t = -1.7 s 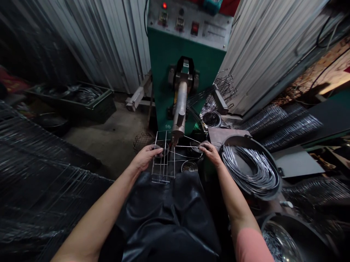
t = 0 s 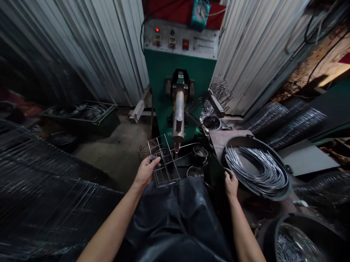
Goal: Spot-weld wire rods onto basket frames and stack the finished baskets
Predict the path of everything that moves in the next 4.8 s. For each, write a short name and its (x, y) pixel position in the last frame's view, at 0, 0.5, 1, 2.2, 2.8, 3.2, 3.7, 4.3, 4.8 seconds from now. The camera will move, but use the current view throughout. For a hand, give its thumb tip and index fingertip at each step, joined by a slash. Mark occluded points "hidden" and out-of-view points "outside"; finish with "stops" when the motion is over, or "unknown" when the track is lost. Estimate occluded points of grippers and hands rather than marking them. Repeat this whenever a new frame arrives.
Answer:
wire basket with arched handles: (167, 159) (165, 160) (168, 162) (170, 158) (171, 157) (172, 157) (164, 176) (167, 216) (152, 192)
left hand: (162, 158)/(159, 160) (159, 158)/(157, 160) (162, 160)/(160, 162) (164, 156)/(162, 159) (165, 151)/(164, 153) (166, 151)/(164, 154) (140, 184)/(149, 173) outside (138, 193)/(134, 196)
right hand: (225, 170)/(223, 168) (208, 162)/(208, 164) (198, 158)/(199, 159) (191, 151)/(192, 153) (192, 146)/(193, 149) (193, 146)/(193, 149) (195, 163)/(197, 165) (195, 165)/(198, 165) (223, 177)/(218, 169)

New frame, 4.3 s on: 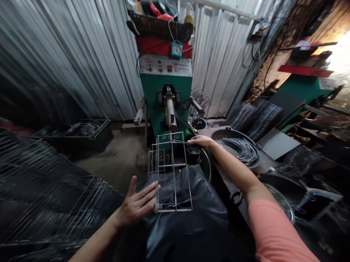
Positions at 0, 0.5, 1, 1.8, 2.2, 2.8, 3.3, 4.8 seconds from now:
wire basket with arched handles: (172, 175) (160, 162) (164, 157) (169, 151) (171, 149) stops
left hand: (154, 205)/(155, 207) (151, 162)/(147, 166) (159, 156)/(154, 158) (164, 149)/(162, 152) (166, 147)/(163, 150) (166, 145)/(163, 148) (165, 144)/(162, 148) (165, 141)/(161, 144)
right hand: (186, 142)/(188, 144) (205, 147)/(202, 145) (191, 149)/(189, 149) (179, 144)/(179, 145) (179, 140)/(180, 142) (180, 140)/(181, 140) (180, 142)/(184, 144) (178, 138)/(182, 141)

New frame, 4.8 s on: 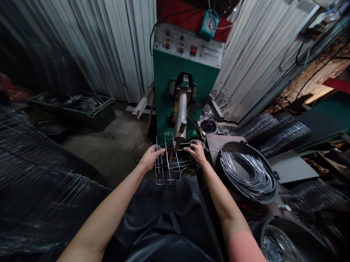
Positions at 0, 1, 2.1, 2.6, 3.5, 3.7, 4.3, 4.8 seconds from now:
wire basket with arched handles: (171, 158) (155, 197) (163, 241) (164, 227) stops
left hand: (166, 149)/(161, 151) (128, 175)/(131, 168) (167, 163)/(171, 157) (165, 157)/(171, 151) (163, 156)/(168, 151) (162, 156)/(167, 151) (162, 156)/(167, 151) (126, 198)/(128, 198)
right hand: (183, 146)/(188, 150) (210, 172)/(207, 168) (184, 161)/(182, 156) (183, 156)/(181, 154) (180, 154)/(179, 153) (181, 154)/(181, 156) (185, 155)/(185, 158) (232, 186)/(232, 182)

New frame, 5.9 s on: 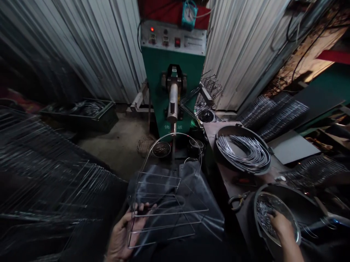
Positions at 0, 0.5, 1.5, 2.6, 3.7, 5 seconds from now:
wire basket with arched handles: (166, 204) (156, 179) (162, 156) (155, 155) (153, 152) (167, 142)
short wire piece: hidden hidden (183, 144) (176, 137) (174, 133) hidden
left hand: (135, 211)/(135, 206) (149, 186)/(147, 186) (156, 163)/(155, 166) (150, 160)/(148, 164) (147, 153)/(145, 157) (164, 141)/(161, 145)
right hand: (268, 211)/(267, 212) (212, 197)/(211, 198) (182, 143)/(183, 149) (176, 135)/(177, 141) (175, 131)/(176, 135) (184, 148)/(181, 148)

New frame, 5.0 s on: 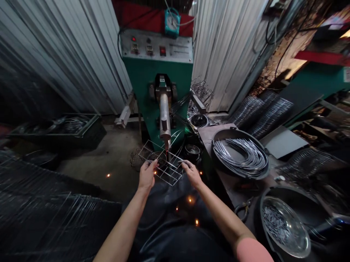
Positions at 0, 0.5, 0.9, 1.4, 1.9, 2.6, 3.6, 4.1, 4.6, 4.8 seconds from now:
wire basket with arched handles: (162, 160) (142, 205) (136, 237) (160, 229) (152, 205) (154, 205) (157, 205) (154, 194) (152, 184) (152, 183)
short wire piece: hidden hidden hidden hidden hidden hidden hidden (173, 163) (170, 156) (170, 156)
left hand: (158, 160)/(156, 163) (125, 218)/(123, 223) (125, 227)/(124, 234) (150, 222)/(154, 222) (145, 224)/(143, 211) (157, 215)/(153, 211) (151, 216)/(151, 212) (147, 201)/(147, 203) (147, 192)/(147, 193) (147, 189)/(147, 192)
right hand: (182, 163)/(178, 163) (204, 207)/(204, 208) (198, 224)/(192, 214) (191, 253)/(188, 251) (175, 219)/(177, 227) (267, 214)/(267, 217) (180, 175)/(183, 180) (172, 162)/(176, 169) (170, 155)/(174, 162) (170, 156)/(173, 162)

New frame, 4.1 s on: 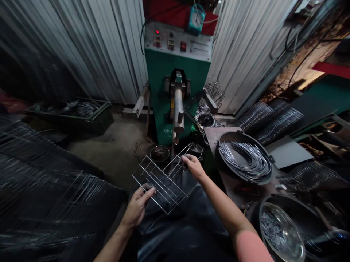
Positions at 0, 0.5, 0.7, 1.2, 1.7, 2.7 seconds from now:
wire basket with arched handles: (161, 183) (160, 174) (160, 173) (162, 169) (161, 166) (162, 165)
short wire piece: (182, 156) (178, 150) (178, 150) (179, 146) (178, 144) hidden
left hand: (156, 188)/(154, 190) (155, 180)/(154, 182) (155, 178)/(154, 180) (158, 172)/(157, 175) (158, 168)/(156, 171) (158, 168)/(156, 171)
right hand: (181, 156)/(183, 163) (179, 149)/(181, 156) (179, 149)/(181, 156) (180, 146)/(182, 152) (179, 143)/(181, 149) (181, 145)/(181, 143)

